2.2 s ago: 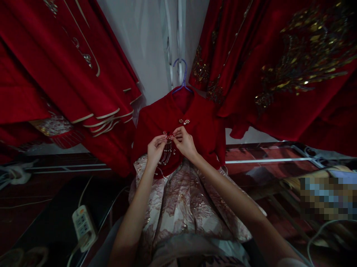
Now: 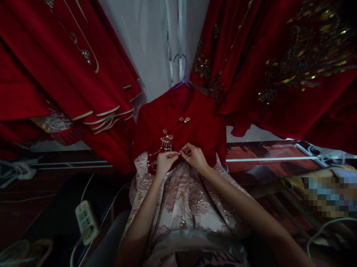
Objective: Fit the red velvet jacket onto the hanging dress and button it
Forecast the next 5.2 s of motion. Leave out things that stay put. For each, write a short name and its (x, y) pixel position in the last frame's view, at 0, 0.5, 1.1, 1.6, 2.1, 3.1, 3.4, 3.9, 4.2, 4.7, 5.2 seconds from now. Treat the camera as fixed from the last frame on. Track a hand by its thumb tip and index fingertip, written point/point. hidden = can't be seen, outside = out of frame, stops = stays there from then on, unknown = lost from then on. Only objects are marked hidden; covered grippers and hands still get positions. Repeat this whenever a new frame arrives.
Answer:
red velvet jacket: (180, 128) (180, 128) (180, 128) (180, 128) (181, 129) (183, 129) (186, 130) (186, 129) (184, 132) (149, 133) (146, 143)
left hand: (177, 156)/(178, 154) (175, 157)/(174, 153) (179, 156)/(177, 154) (179, 154)/(176, 153) (169, 138)/(169, 135) (186, 124)/(186, 119) (188, 123)/(188, 119) (187, 120)/(187, 118) (176, 119)/(175, 106) (134, 109)/(135, 103) (138, 118)/(138, 120)
right hand: (182, 152)/(181, 152) (191, 149)/(188, 146) (181, 155)/(183, 152) (180, 155)/(182, 153) (190, 160)/(190, 157) (200, 166)/(199, 161) (204, 163)/(203, 160) (197, 128)/(196, 123) (181, 105)/(182, 103) (207, 102)/(218, 98) (221, 100)/(223, 112)

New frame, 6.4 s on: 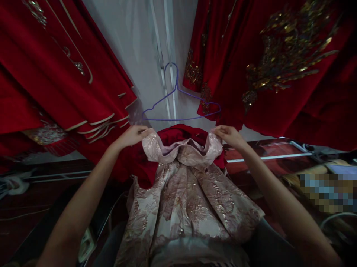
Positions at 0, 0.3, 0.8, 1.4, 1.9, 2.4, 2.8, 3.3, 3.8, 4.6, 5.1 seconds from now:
red velvet jacket: (144, 165) (144, 165) (144, 165) (144, 165) (144, 165) (144, 165) (144, 165) (144, 165) (142, 162) (152, 147) (150, 143)
pink and gold brocade dress: (185, 191) (185, 191) (185, 190) (184, 189) (184, 185) (183, 186) (183, 187) (183, 185) stops
left hand: (151, 132)/(151, 136) (185, 125)/(184, 127) (189, 137)/(188, 140) (190, 137)/(188, 139) (154, 118)/(154, 120) unknown
right hand: (212, 131)/(212, 132) (205, 125)/(204, 127) (232, 111)/(230, 112) (228, 106)/(227, 107) (207, 102)/(209, 103) (208, 101)/(210, 102) (208, 100)/(211, 102) (207, 102)/(211, 104) (207, 103)/(210, 105) (205, 97)/(210, 104) (175, 118)/(180, 117)

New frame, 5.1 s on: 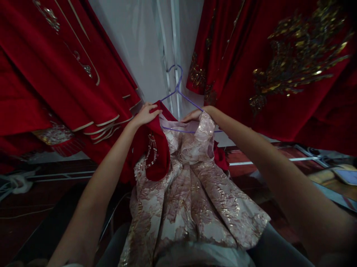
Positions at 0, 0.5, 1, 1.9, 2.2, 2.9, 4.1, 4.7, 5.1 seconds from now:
red velvet jacket: (155, 145) (155, 140) (157, 141) (180, 137) (180, 136) (180, 138) (183, 137) (181, 136) (178, 134)
left hand: (160, 111)/(159, 113) (158, 114)/(153, 116) (161, 118)/(158, 118) (179, 132)/(179, 124) (178, 131)/(174, 127) (181, 132)/(181, 132) (178, 133)/(187, 136) (171, 148)/(170, 147) (166, 147)/(162, 142)
right hand: (179, 120)/(184, 119) (201, 105)/(199, 99) (225, 115)/(228, 109) (183, 129)/(185, 123) (183, 130)/(184, 124) (183, 130)/(180, 122) (196, 139)/(193, 127) (174, 151)/(177, 145) (171, 144)/(172, 139)

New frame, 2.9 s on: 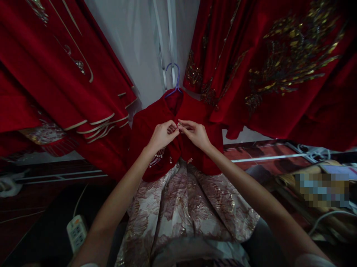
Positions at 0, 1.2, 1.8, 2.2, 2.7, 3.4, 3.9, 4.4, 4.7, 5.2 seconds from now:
left hand: (178, 131)/(178, 130) (175, 131)/(184, 134) (168, 147)/(167, 145) (163, 145)/(159, 141) (162, 144)/(161, 141) (162, 146)/(159, 142) (172, 162)/(172, 160) stops
right hand: (180, 128)/(177, 121) (193, 137)/(190, 126) (171, 149)/(174, 143) (168, 142)/(169, 138) (166, 141)/(166, 137) (174, 143)/(172, 141) (182, 159)/(180, 154) (178, 161)/(181, 157) (177, 159)/(177, 157) (177, 160)/(177, 159)

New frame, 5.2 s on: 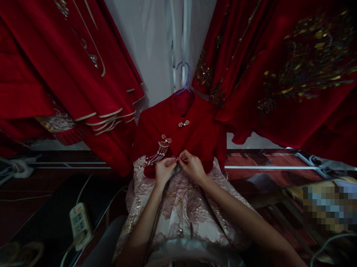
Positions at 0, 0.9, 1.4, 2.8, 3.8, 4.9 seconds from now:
red velvet jacket: (181, 133) (181, 133) (181, 134) (183, 135) (182, 132) (135, 151)
left hand: (176, 162)/(176, 159) (177, 162)/(175, 158) (177, 162)/(175, 162) (187, 128)/(187, 123) (165, 122)/(161, 105) (140, 133)/(137, 130)
right hand: (180, 159)/(180, 159) (186, 154)/(185, 151) (179, 159)/(180, 158) (200, 169)/(198, 166) (185, 119)/(196, 114) (220, 105)/(222, 124)

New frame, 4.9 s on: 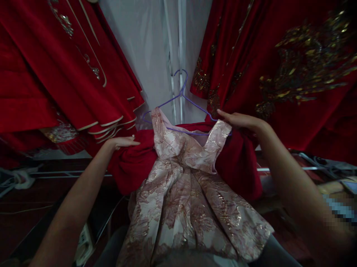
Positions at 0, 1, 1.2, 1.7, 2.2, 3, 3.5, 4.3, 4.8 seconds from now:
red velvet jacket: (137, 159) (147, 165) stops
pink and gold brocade dress: (187, 190) (191, 190) (190, 195) (194, 195) (193, 196) (194, 196) (193, 197) (192, 191) (190, 192)
left hand: (140, 141)/(137, 137) (148, 118)/(148, 122) (146, 140)/(140, 146) (193, 128)/(193, 130) (192, 139)/(193, 140) (191, 138)/(192, 139) (189, 138)/(190, 139) (162, 121)/(164, 124) (134, 128)/(137, 130)
right hand: (218, 110)/(222, 128) (230, 121)/(230, 123) (224, 132)/(226, 134) (228, 128)/(228, 130) (243, 125)/(243, 128) (238, 121)/(239, 123) (246, 122)/(246, 123) (217, 107)/(217, 104) (216, 107)/(216, 103)

